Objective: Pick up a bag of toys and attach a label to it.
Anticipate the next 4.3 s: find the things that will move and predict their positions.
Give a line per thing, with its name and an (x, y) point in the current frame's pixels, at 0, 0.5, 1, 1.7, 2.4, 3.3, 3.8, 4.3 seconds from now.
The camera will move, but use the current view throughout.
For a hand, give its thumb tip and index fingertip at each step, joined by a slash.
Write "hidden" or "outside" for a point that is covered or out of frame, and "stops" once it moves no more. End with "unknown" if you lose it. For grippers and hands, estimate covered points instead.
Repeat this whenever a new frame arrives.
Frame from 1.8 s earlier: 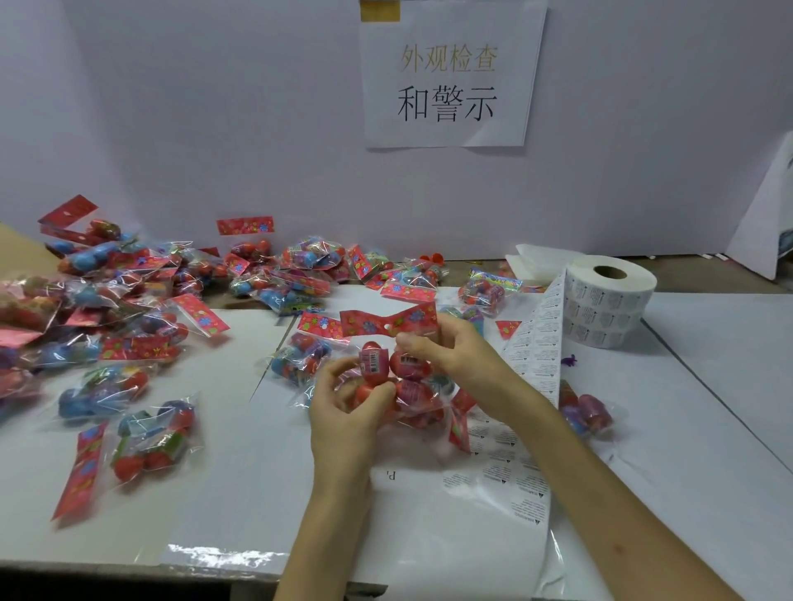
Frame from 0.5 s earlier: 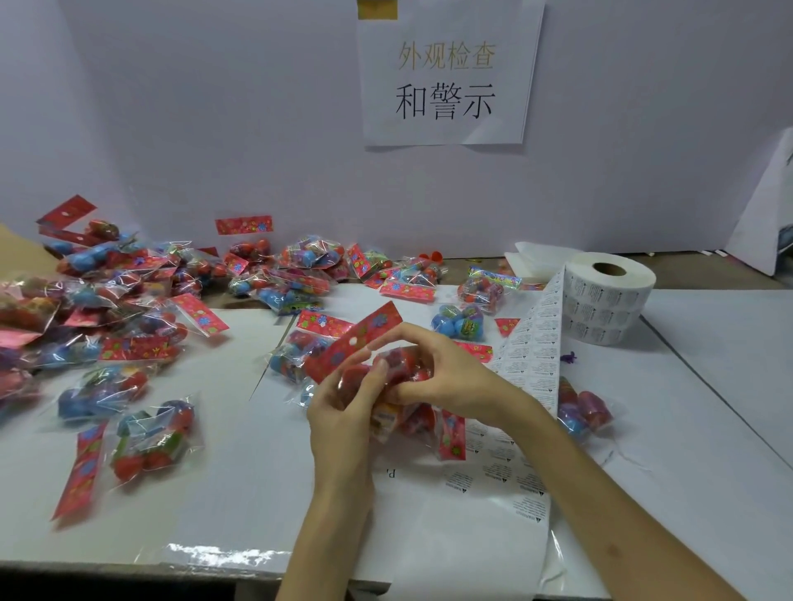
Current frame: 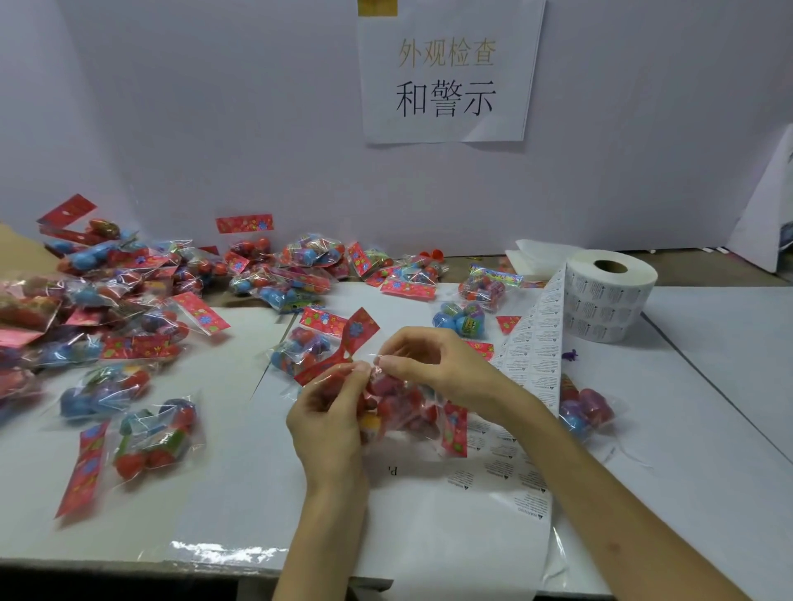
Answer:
clear bag of red and pink toys: (382, 390) (387, 389) (433, 315) (420, 348) stops
small white warning label: hidden hidden hidden hidden (477, 443) (452, 413) (455, 424) (457, 418)
left hand: (367, 363)/(366, 363) (370, 354)/(370, 351) (413, 370)/(381, 349) (465, 417)/(450, 432) (481, 438)/(482, 428) (458, 416)/(452, 387) (452, 425)/(453, 390) (449, 426)/(455, 394)
right hand: (376, 362)/(376, 359) (386, 362)/(384, 361) (447, 300)/(452, 300) (436, 334)/(438, 331) (462, 306)/(465, 296) (443, 408)/(454, 395) (456, 425)/(458, 413) (450, 404)/(454, 405)

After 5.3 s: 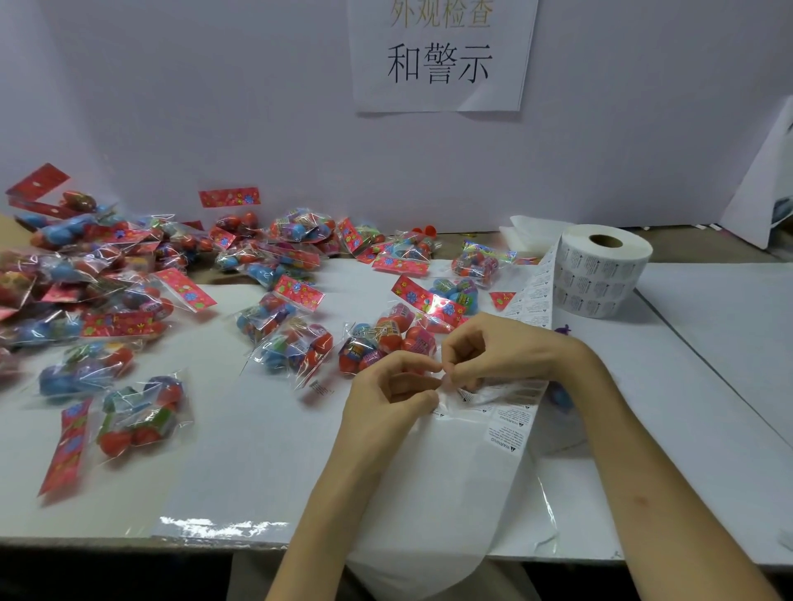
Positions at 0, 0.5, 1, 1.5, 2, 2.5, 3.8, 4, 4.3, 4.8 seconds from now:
small white warning label: (449, 389) (450, 395) (451, 394) (451, 393) (453, 393) (449, 389) (472, 385) (479, 346) (435, 329) (419, 356)
left hand: (435, 400)/(447, 371) (437, 402)/(447, 373) (440, 401)/(447, 372) (438, 399)/(445, 368) (441, 400)/(450, 370) (433, 401)/(444, 368) (440, 410)/(447, 375) (438, 405)/(448, 380) (426, 363)/(447, 376) (416, 343)/(439, 363)
right hand: (443, 382)/(451, 384) (446, 383)/(441, 385) (455, 377)/(443, 384) (445, 381)/(438, 375) (453, 379)/(440, 374) (439, 378)/(434, 369) (472, 373)/(459, 354) (478, 339)/(478, 323) (443, 324)/(441, 318) (425, 359)/(429, 348)

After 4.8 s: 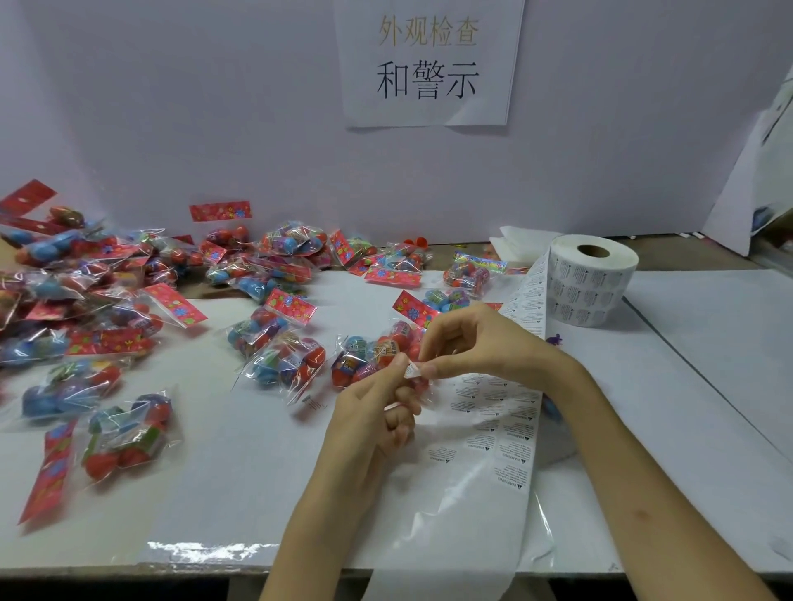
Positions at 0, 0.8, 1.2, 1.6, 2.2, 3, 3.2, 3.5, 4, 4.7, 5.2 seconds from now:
clear bag of red and pink toys: (404, 338) (404, 338) (404, 338) (404, 338) (404, 338) (412, 341) (404, 326) (413, 343) (358, 347) (336, 352) (334, 354)
small white warning label: (413, 369) (397, 358) (394, 359) (392, 369) (386, 347) (435, 290) (440, 259) (438, 249) (406, 287) (384, 337) (378, 344)
left hand: (409, 356)/(432, 376) (395, 360)/(405, 338) (392, 362)/(396, 351) (395, 366)/(398, 360) (381, 358)/(382, 344) (388, 374)/(372, 345) (387, 359)/(374, 349) (432, 368)/(397, 345) (378, 357)/(378, 340) (361, 356)/(352, 344) (357, 356)/(352, 346)
right hand: (419, 372)/(422, 361) (402, 356)/(406, 358) (401, 354)/(402, 350) (396, 360)/(396, 355) (387, 348)/(386, 332) (436, 325)/(438, 290) (436, 300)/(446, 264) (437, 296)/(447, 251) (442, 273)/(412, 288) (411, 317)/(389, 339) (406, 320)/(384, 345)

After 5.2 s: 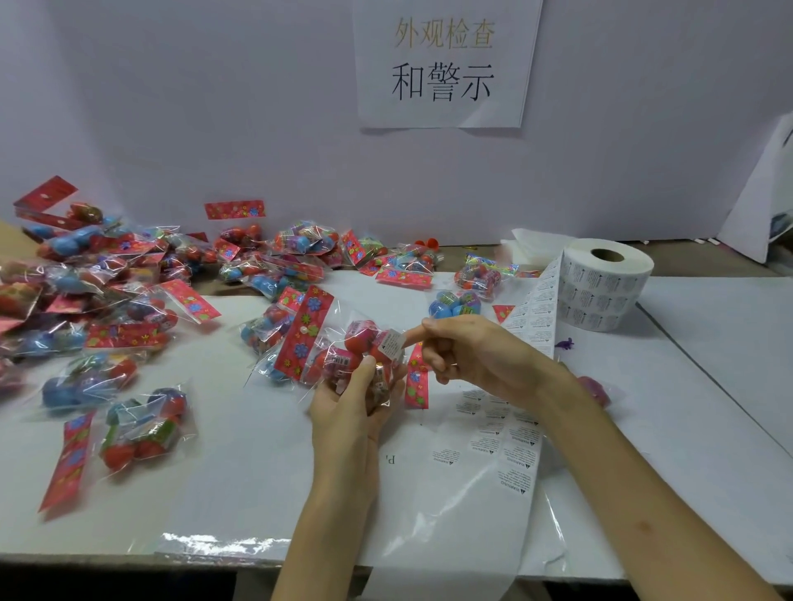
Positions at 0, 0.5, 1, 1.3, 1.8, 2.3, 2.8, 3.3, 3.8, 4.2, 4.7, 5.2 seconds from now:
clear bag of red and pink toys: (352, 352) (350, 352) (348, 352) (347, 352) (332, 367) (328, 361) (317, 364) (308, 368) (334, 356) (334, 358) (322, 360) (335, 358)
small white warning label: (392, 343) (391, 342) (388, 354) (391, 360) (380, 348) (382, 355) (368, 374) (359, 389) (380, 354) (381, 357) (376, 370) (382, 358)
left hand: (369, 355)/(365, 346) (372, 356)/(363, 344) (370, 357)/(363, 347) (372, 357)/(365, 348) (365, 352)/(350, 343) (358, 341)/(341, 338) (343, 349)/(319, 341) (328, 353)/(311, 349) (361, 346)/(349, 338) (361, 349)/(354, 345) (352, 353)/(350, 348) (367, 348)/(360, 343)
right hand: (420, 321)/(397, 345) (421, 325)/(399, 342) (409, 338)/(394, 351) (411, 335)/(402, 356) (383, 348)/(387, 318) (392, 347)/(396, 344) (377, 369)/(382, 367) (366, 380)/(378, 379) (380, 354)/(395, 346) (378, 361)/(391, 352) (372, 368)/(386, 362) (380, 359)/(394, 352)

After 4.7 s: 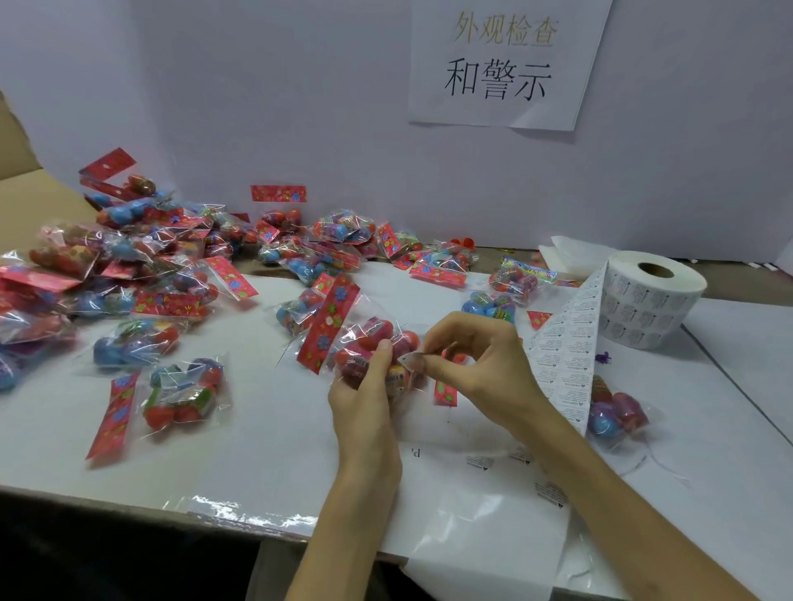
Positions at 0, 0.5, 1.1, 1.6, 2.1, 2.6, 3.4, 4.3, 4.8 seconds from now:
clear bag of red and pink toys: (365, 346) (378, 345) (380, 344) (389, 340) (387, 340) (375, 345) (427, 287) (493, 282) (588, 252)
small white warning label: (411, 362) (415, 351) (420, 349) (426, 354) (428, 359) (411, 353) (448, 320) (511, 309) hidden
left hand: (386, 343)/(384, 338) (402, 340)/(394, 335) (402, 339)/(391, 330) (440, 369)/(429, 342) (424, 348)/(409, 333) (398, 343)/(392, 335) (438, 306)/(429, 289) (510, 312)/(495, 281) unknown
right hand: (407, 360)/(422, 355) (414, 352)/(429, 347) (418, 333)/(432, 314) (427, 339)/(433, 340) (426, 333)/(433, 339) (415, 353)/(422, 343) (454, 317)/(451, 283) (547, 280)/(539, 275) (627, 248)/(624, 242)

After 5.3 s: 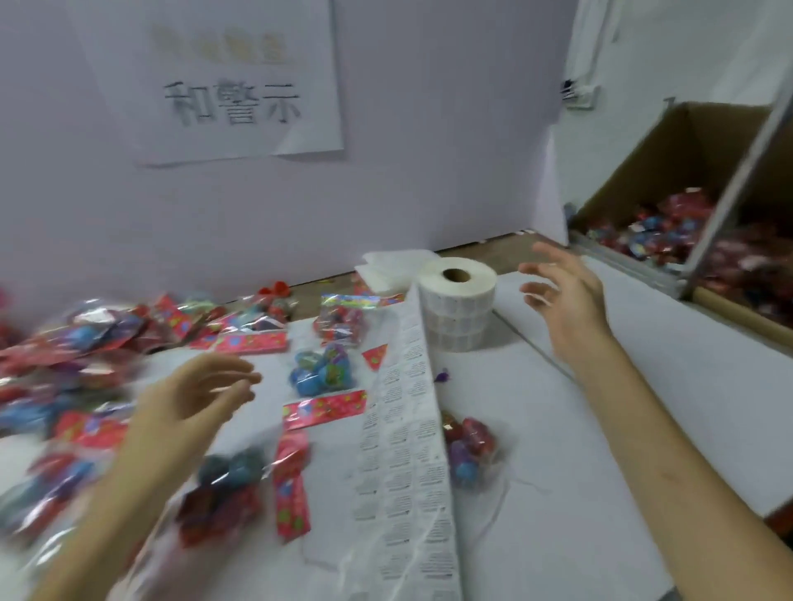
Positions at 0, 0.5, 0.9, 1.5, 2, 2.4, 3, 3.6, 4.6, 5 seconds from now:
clear bag of blue and red toys: (232, 493) (236, 489) (209, 456) (255, 436) (237, 434) (241, 443) (261, 456) (251, 465) (220, 481) (220, 481)
white strip of warning labels: (404, 472) (404, 472) (404, 472) (404, 472) (404, 472) (404, 472) (404, 472) (404, 472) (410, 462) (378, 437)
left hand: (254, 387)/(260, 369) (282, 455)/(259, 443) (211, 396)/(197, 412) (251, 407)/(259, 396) (236, 406)/(242, 396) (236, 405)/(243, 408) (266, 413)/(266, 406) (265, 422)/(259, 405) (249, 427)/(151, 367) (308, 430)/(277, 391)
right hand: (543, 271)/(536, 249) (297, 398)/(277, 399) (273, 398)/(281, 370) (282, 388)/(279, 398) (262, 425)/(263, 409) (258, 422)/(260, 405) (289, 395)/(289, 398) (273, 405)/(275, 412) (389, 341)/(432, 302) (378, 343)/(370, 343)

